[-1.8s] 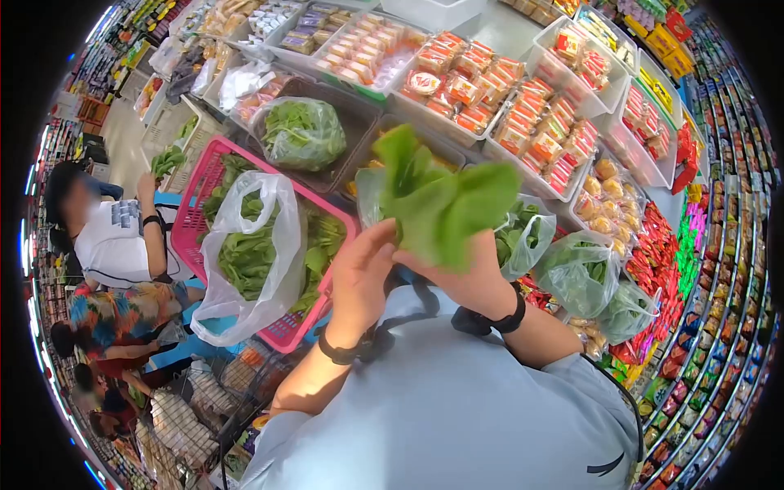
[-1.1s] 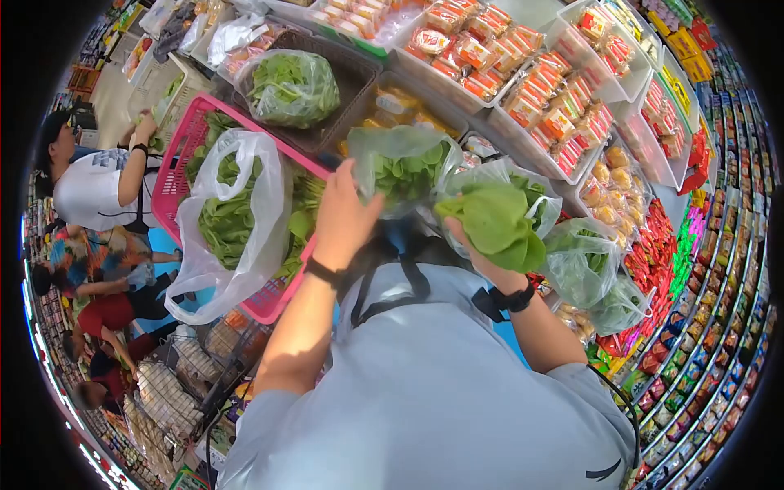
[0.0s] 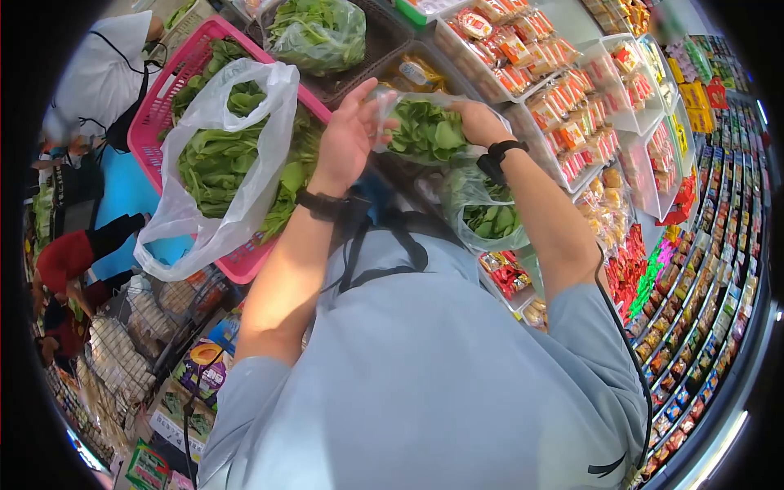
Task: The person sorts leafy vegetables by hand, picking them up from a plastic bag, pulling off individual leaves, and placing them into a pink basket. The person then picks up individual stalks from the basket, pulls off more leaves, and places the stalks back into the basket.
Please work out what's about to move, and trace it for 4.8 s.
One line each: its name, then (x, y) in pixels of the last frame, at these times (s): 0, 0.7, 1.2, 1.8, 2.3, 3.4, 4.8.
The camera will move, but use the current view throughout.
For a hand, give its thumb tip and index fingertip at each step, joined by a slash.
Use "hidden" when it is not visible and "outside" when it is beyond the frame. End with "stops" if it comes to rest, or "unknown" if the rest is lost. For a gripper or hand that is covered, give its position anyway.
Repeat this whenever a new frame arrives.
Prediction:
broad-leaved bunch of bok choy: (439, 127) (432, 130) (417, 125) hidden hidden hidden hidden
small bok choy stalk: hidden hidden hidden (439, 116) (460, 156) (456, 146) (458, 146)
left hand: (353, 100)/(373, 83) (359, 99)/(385, 88) (362, 97)/(385, 88) (350, 96)/(373, 92) (403, 160)/(406, 133) (408, 164)/(422, 156) (412, 147)/(412, 123)
right hand: (461, 119)/(451, 110) (446, 123)/(453, 127) (428, 96)/(423, 96) (445, 109)/(444, 103) (490, 140)/(486, 128) (487, 131)/(466, 119) (452, 143)/(442, 137)

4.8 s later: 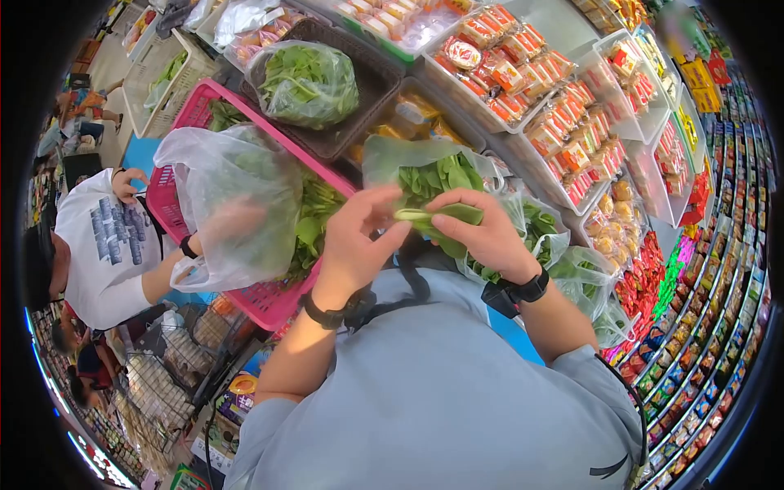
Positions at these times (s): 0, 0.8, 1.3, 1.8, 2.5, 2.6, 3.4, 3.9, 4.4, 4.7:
small bok choy stalk: (443, 220) (432, 225) (420, 227) (413, 242) (381, 236) (369, 231) (369, 219) (426, 180) (439, 178) (439, 175)
left hand: (400, 226)/(398, 201) (397, 231)/(398, 215) (392, 212)/(387, 200) (408, 227)/(407, 202) (363, 212)/(368, 201) (325, 204)/(338, 188) (345, 212)/(348, 195) (403, 194)/(378, 163) (423, 238)/(424, 193) (404, 208)/(400, 172)
right hand: (435, 222)/(428, 213) (443, 225)/(439, 188) (444, 220)/(445, 191) (432, 235)/(434, 230) (428, 181)/(427, 192) (427, 136)/(424, 148) (371, 243)/(367, 237) (435, 170)/(434, 171) (443, 156)/(446, 149) (450, 158)/(445, 160)

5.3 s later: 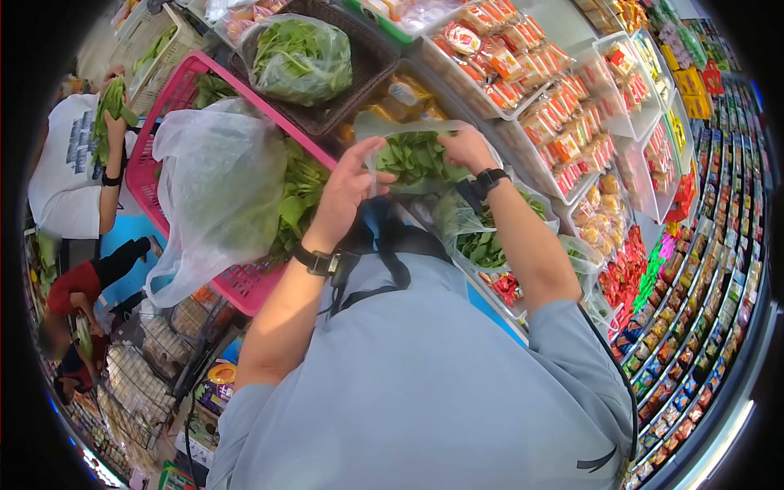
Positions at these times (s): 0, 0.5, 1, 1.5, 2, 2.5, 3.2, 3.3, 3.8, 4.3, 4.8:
large bunch of leafy greens: hidden hidden hidden hidden hidden (162, 220) (173, 253) (195, 246) (314, 183) (491, 186) (520, 221)
long-stemmed green leaf: hidden hidden hidden hidden hidden hidden (145, 280) (163, 262) (285, 176) (516, 169) (534, 202)
left hand: (367, 175)/(378, 141) (362, 235)/(360, 204) (178, 229)/(169, 222) (221, 186)/(213, 173) (205, 186)/(195, 173) (144, 230)/(139, 227) (111, 295)/(108, 276) (136, 269)/(134, 251) (268, 178)/(293, 160) (493, 210)/(489, 189) (514, 245)/(513, 228)
right hand: (442, 136)/(443, 137) (425, 181)/(431, 183) (363, 251)/(364, 245) (355, 241)/(352, 228) (370, 245)/(365, 228) (366, 232)/(360, 214) (235, 266)/(217, 181) (237, 271)/(216, 188) (323, 222)/(327, 187) (502, 230)/(509, 209) (543, 259)/(561, 248)

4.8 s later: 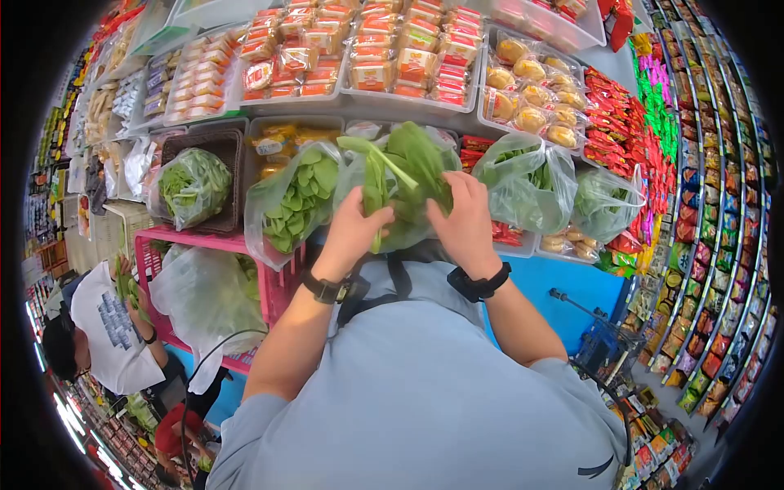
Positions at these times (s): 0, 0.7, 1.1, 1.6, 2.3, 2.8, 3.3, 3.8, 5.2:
large bunch of leafy greens: (410, 174) (422, 160) stops
long-stemmed green leaf: (374, 156) (359, 140) (351, 134) (260, 197) hidden hidden hidden hidden hidden
leafy bok choy stalk: (374, 196) (360, 194) (300, 196) (228, 226) (205, 306) (214, 277) (213, 268) (201, 274) (194, 266)
left hand: (389, 211)/(384, 193) (361, 221)/(357, 196) (312, 231)/(306, 199) (249, 244)/(239, 223) (222, 323)/(211, 302) (234, 301)/(225, 277) (226, 299)/(220, 281) (222, 304)/(211, 285) (225, 297)/(220, 276)
right hand: (437, 201)/(449, 173) (391, 173)/(390, 170) (375, 178)/(361, 196) (286, 244)/(291, 242) (195, 267)/(198, 252) (228, 288)/(234, 283) (240, 295)/(240, 280) (237, 311)/(236, 289) (236, 311)/(233, 303)

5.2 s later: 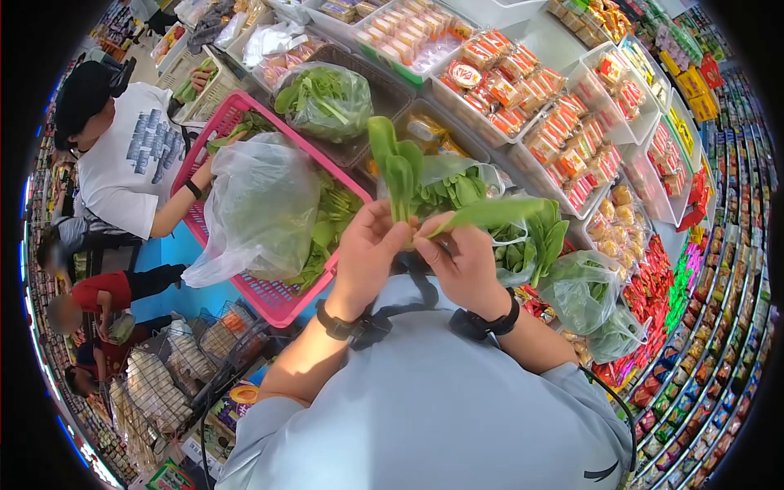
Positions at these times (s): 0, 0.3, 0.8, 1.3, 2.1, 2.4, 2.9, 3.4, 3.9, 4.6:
open clear plastic bag of greens: (450, 186) (450, 186) (450, 186) (450, 186) (450, 186) (450, 186) (450, 186) (450, 186) (435, 188) (433, 183)
leafy bok choy stalk: (396, 174) (348, 163) (312, 187) (348, 174) (426, 228) (425, 228) (458, 189) (480, 221) (452, 197) hidden
broad green leaf: (488, 214) (481, 311) (318, 103) hidden hidden hidden hidden hidden hidden hidden
narrow green leaf: hidden hidden hidden hidden (348, 139) (346, 145) (319, 86) hidden hidden hidden
left hand: (401, 224)/(398, 202) (363, 198)/(363, 183) (327, 230)/(326, 220) (357, 231)/(349, 219) (385, 196)/(381, 192) (383, 186)/(383, 186) (349, 101)/(340, 99) (419, 209)/(407, 186) (391, 170)/(388, 158) (392, 194)/(389, 168)
right hand: (419, 244)/(425, 237) (410, 264)/(413, 260) (339, 112)/(350, 106) (354, 222)/(350, 221) (398, 225)/(400, 208) (405, 226)/(404, 207) (428, 210)/(425, 202) (461, 219)/(466, 203) (441, 208)/(447, 191) (427, 166)/(430, 163)

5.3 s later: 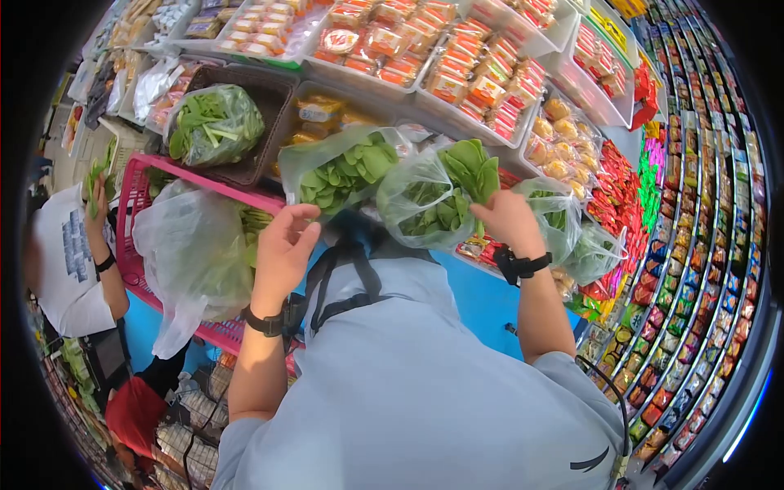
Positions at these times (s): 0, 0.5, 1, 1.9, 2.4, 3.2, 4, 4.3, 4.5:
slender bok choy stalk: hidden (498, 187) (398, 181) (280, 189) (287, 196) (220, 207) (195, 235) (212, 213) (230, 197)
oval green leaf: hidden hidden hidden hidden (339, 154) (322, 340) hidden hidden hidden
left hand: (315, 227)/(314, 211) (368, 223)/(369, 210) (400, 247)/(394, 229) (308, 251)/(304, 223) (307, 248)/(304, 230) (242, 229)/(246, 215) (226, 282)/(208, 264) (255, 269)/(237, 252) (264, 259)/(250, 243)
right hand: (478, 210)/(494, 214) (499, 211)/(506, 201) (414, 234)/(423, 207) (320, 249)/(320, 227) (322, 247)/(325, 229) (312, 292)/(302, 285) (224, 270)/(233, 265) (243, 252)/(250, 244) (258, 252)/(260, 240)

